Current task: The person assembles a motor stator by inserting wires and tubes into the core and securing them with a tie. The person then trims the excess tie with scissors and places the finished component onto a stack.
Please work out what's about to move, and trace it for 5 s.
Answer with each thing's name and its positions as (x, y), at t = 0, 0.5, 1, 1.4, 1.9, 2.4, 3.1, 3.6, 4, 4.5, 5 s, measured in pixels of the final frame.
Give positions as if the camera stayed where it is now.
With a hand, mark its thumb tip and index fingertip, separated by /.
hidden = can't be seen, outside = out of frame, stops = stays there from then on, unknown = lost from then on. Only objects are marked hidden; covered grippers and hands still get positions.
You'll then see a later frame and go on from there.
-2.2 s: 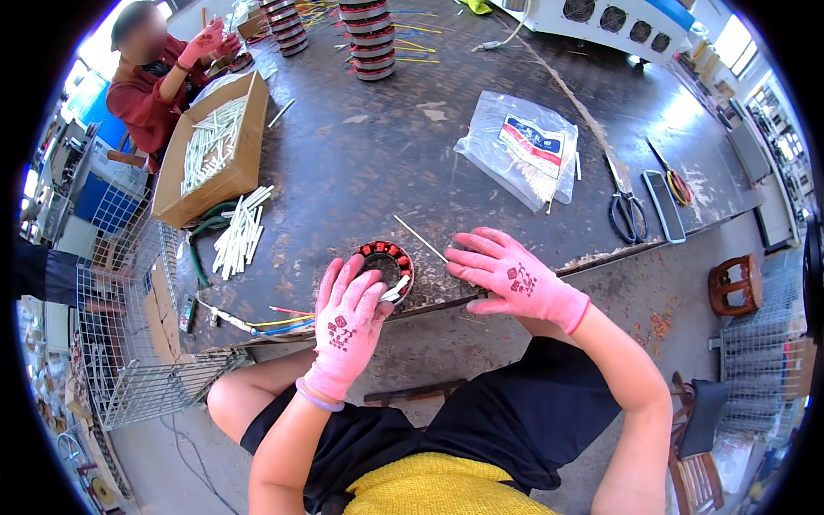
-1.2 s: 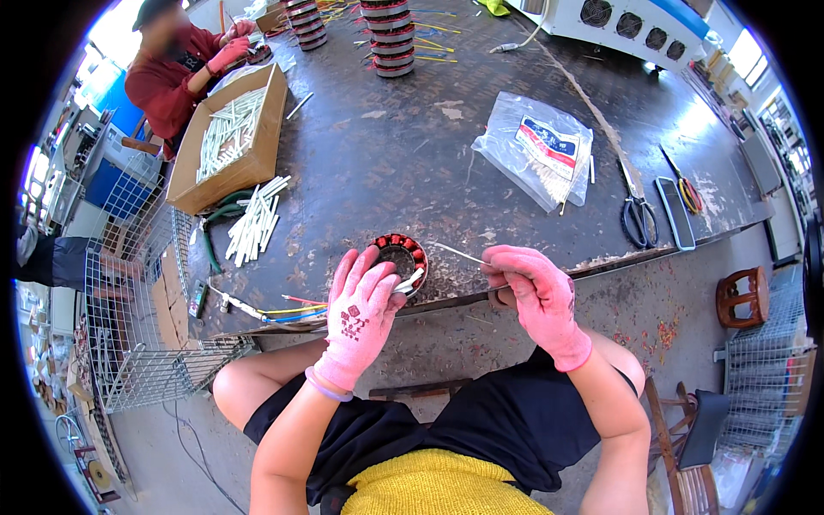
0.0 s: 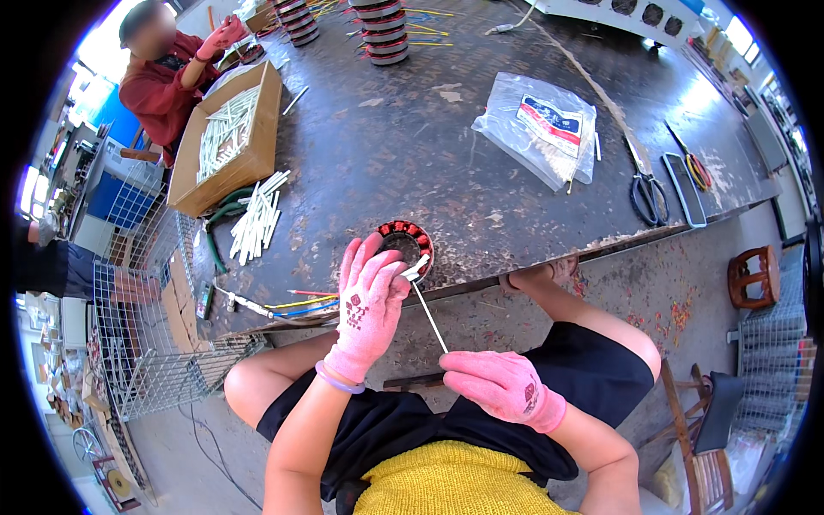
white cable tie: (431, 321) (430, 322) (426, 322) (409, 279) (414, 282) (419, 282) (425, 285) (420, 266) (421, 277) (419, 225) (406, 253)
left hand: (400, 282)/(404, 264) (398, 283)/(401, 263) (397, 283)/(402, 249) (396, 280)/(377, 231) (397, 289)/(410, 263) (399, 288)/(414, 264) (410, 285)/(417, 262) (417, 277)/(419, 261) (404, 274)/(408, 246) (413, 284)/(415, 269) (401, 283)/(408, 266)
right hand: (461, 391)/(444, 376) (457, 395)/(439, 378) (447, 387)/(431, 369) (427, 333)/(419, 314) (421, 291)/(416, 292) (427, 288)/(423, 293) (424, 273)/(430, 274) (422, 262)/(415, 254) (423, 279)/(413, 262) (412, 238)/(404, 240) (556, 195)/(556, 184)

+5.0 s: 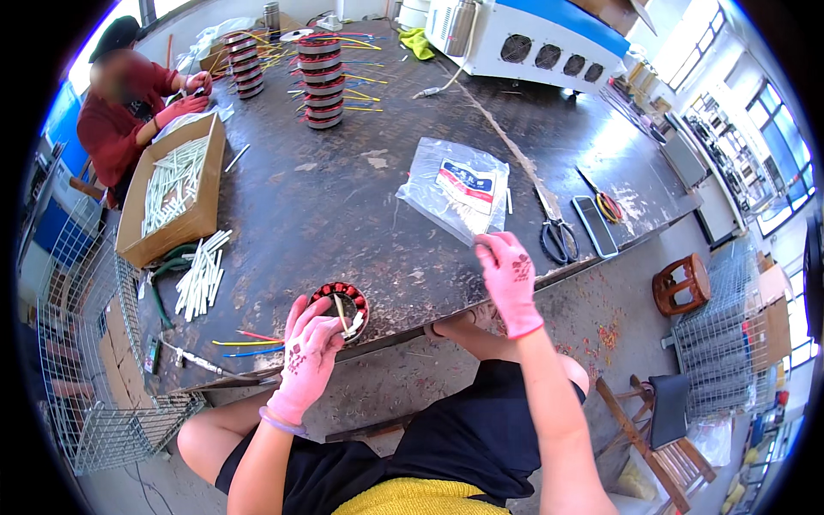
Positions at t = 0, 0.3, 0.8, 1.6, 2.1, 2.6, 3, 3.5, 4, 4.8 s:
white cable tie: (340, 310) (336, 320) (332, 318) (357, 310) (370, 310) stops
white cable tie: hidden (481, 238) (492, 294) (378, 376) (380, 380) (377, 383) (360, 351) (356, 346) (361, 344) (357, 335)
right hand: (472, 250)/(472, 240) (487, 249)/(481, 243) (495, 297)/(481, 284) (408, 419)/(410, 419) (396, 434)/(398, 428) (391, 437)/(392, 429) (372, 398)/(371, 390) (362, 362)/(355, 354) (364, 355)/(356, 355) (361, 337)/(366, 346)

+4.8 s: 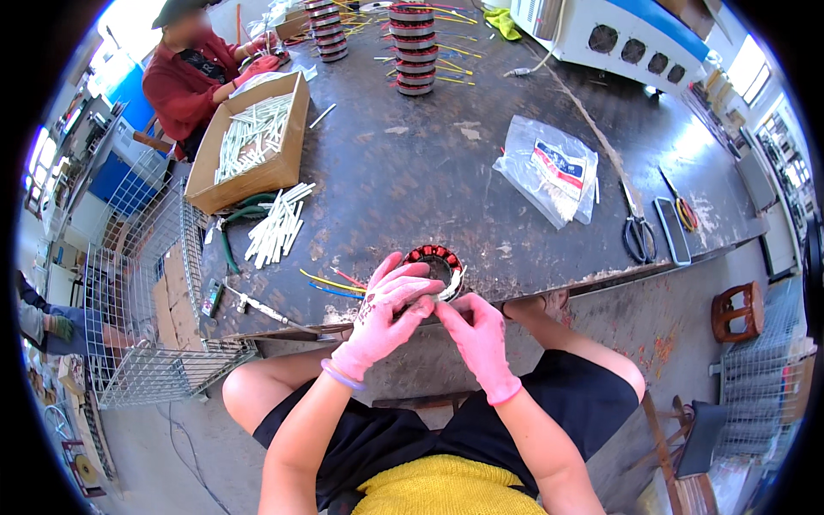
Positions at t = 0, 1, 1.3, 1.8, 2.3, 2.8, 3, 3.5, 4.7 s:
white cable tie: (436, 301) (448, 266) (439, 254) (429, 277) (420, 282) stops
left hand: (432, 306)/(440, 288) (426, 298)/(440, 275) (429, 305)/(436, 289) (428, 309)/(431, 291) stops
right hand: (440, 304)/(444, 314) (446, 308)/(442, 301) (440, 286)/(438, 284) (555, 233)/(554, 228) (564, 226)/(554, 206) (565, 234)/(555, 212) (563, 232)/(546, 206) (566, 235)/(546, 212) (572, 226)/(569, 215)

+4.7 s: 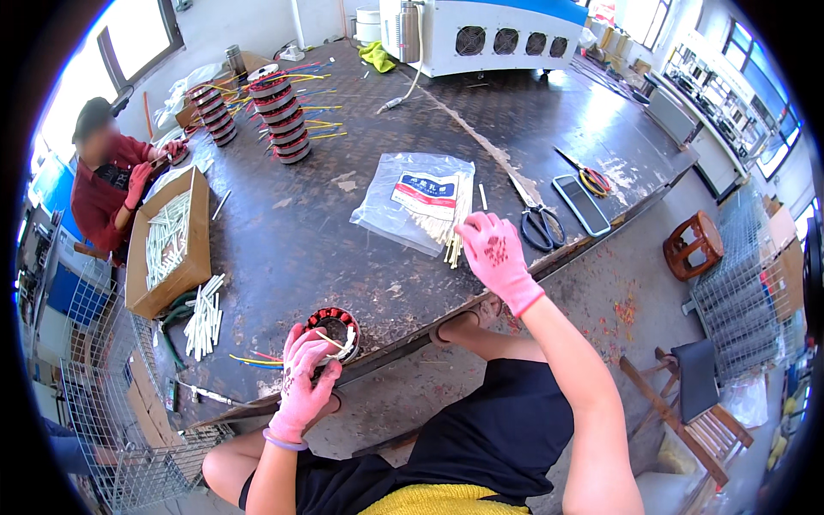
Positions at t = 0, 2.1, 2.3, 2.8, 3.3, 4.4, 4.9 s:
white cable tie: (458, 234) (376, 380) (377, 386) (372, 389) (369, 388) (334, 340) (330, 362)
right hand: (464, 241)/(458, 231) (415, 421)/(396, 415) (411, 427)/(397, 420) (405, 428)/(387, 420) (400, 425)/(383, 420) (366, 374)/(347, 365) (356, 365)/(349, 367)

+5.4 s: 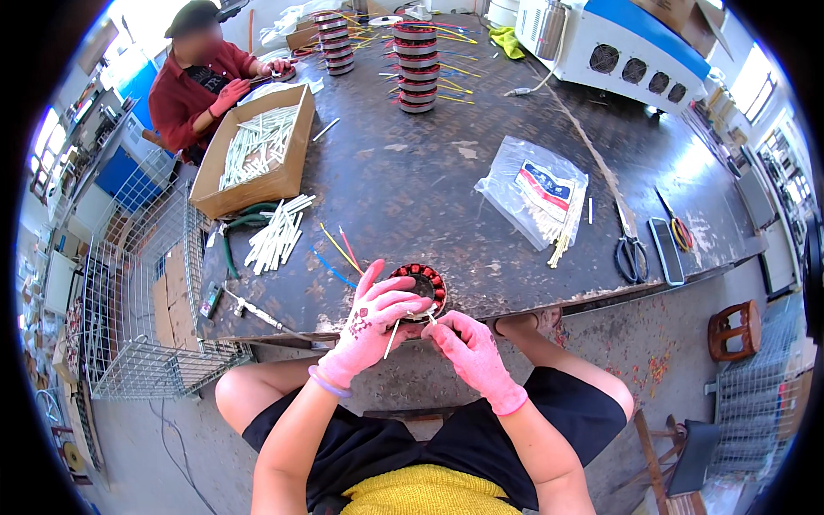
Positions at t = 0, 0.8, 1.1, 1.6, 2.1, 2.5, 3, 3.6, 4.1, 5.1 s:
stator ring with red coils and wires: (416, 294) (416, 295) (417, 294) (417, 294) (416, 294) (419, 292) (417, 292) (422, 292) (420, 288) (399, 289)
white cable tie: hidden hidden hidden hidden hidden hidden hidden (425, 360) (438, 358) (333, 282)
white cable tie: (409, 321) (412, 319) (412, 318) (434, 312) (434, 311) (458, 289) (452, 274) (456, 316) (441, 307) (348, 311)
left hand: (416, 332)/(428, 305) (417, 331)/(430, 305) (418, 332)/(430, 304) (423, 330)/(432, 306) (429, 310)/(428, 300) (435, 313)/(431, 302) (436, 327)/(428, 302) (430, 328)/(435, 305) (441, 328)/(435, 307) (350, 303)/(341, 269)
right hand: (433, 329)/(425, 336) (437, 332)/(426, 334) (437, 329)/(427, 334) (432, 313)/(429, 328) (440, 309)/(439, 295) (463, 287)/(456, 275) (445, 294)/(440, 289) (445, 317)/(440, 315) (429, 272)/(424, 274) (618, 262)/(634, 256)

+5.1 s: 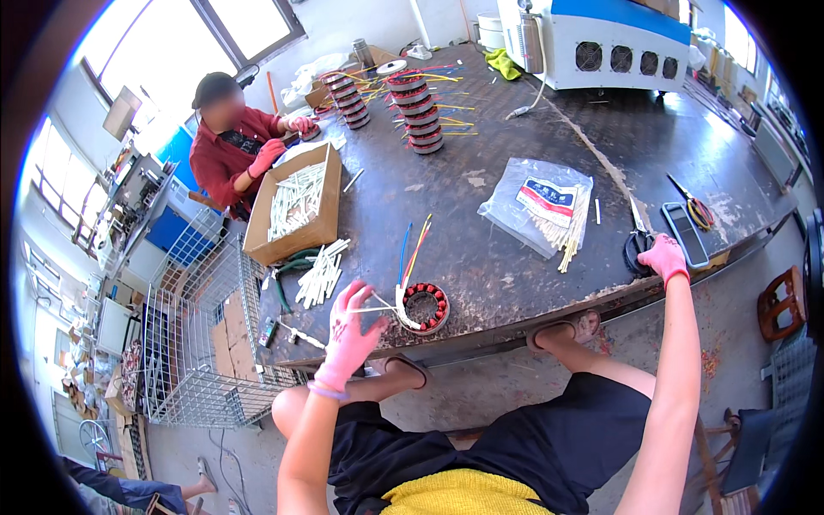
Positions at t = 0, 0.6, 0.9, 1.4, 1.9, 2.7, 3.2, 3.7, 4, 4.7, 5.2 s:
stator ring with red coils and wires: (422, 309) (422, 309) (422, 309) (422, 309) (422, 309) (422, 309) (422, 309) (422, 309) (422, 309) (429, 308) (312, 316)
white cable tie: (381, 300) (381, 300) (381, 300) (381, 300) (381, 300) (365, 316) (351, 314) (352, 315) (317, 327) hidden hidden
white cable tie: (372, 309) (372, 309) (372, 309) (372, 309) (372, 309) (366, 322) (354, 319) (356, 321) (323, 340) hidden hidden
white cable tie: (386, 332) (383, 335) (379, 340) (380, 341) (374, 330) (369, 335) (359, 321) (360, 321) (326, 342) hidden hidden
large black-handled scissors: (640, 238) (508, 358) (459, 375) (450, 369) (452, 379) (429, 371) (421, 375) (406, 358) (574, 313) (611, 242) (611, 242)
left hand: (388, 325)/(377, 297) (397, 331)/(407, 331) (393, 337)/(406, 336) (396, 338)/(410, 339) (403, 320)/(395, 304) (376, 317)/(390, 320) (376, 303)/(390, 309) (373, 308)/(390, 315) (332, 322)/(355, 332) (312, 281)/(293, 259) (349, 341)/(351, 324)
right hand: (642, 257)/(658, 248) (516, 392)/(500, 382) (477, 393)/(470, 412) (461, 386)/(461, 405) (465, 394)/(454, 416) (438, 387)/(436, 404) (443, 387)/(425, 411) (429, 368)/(417, 398) (579, 305)/(577, 308) (479, 298)/(487, 283) (381, 299)/(375, 278)

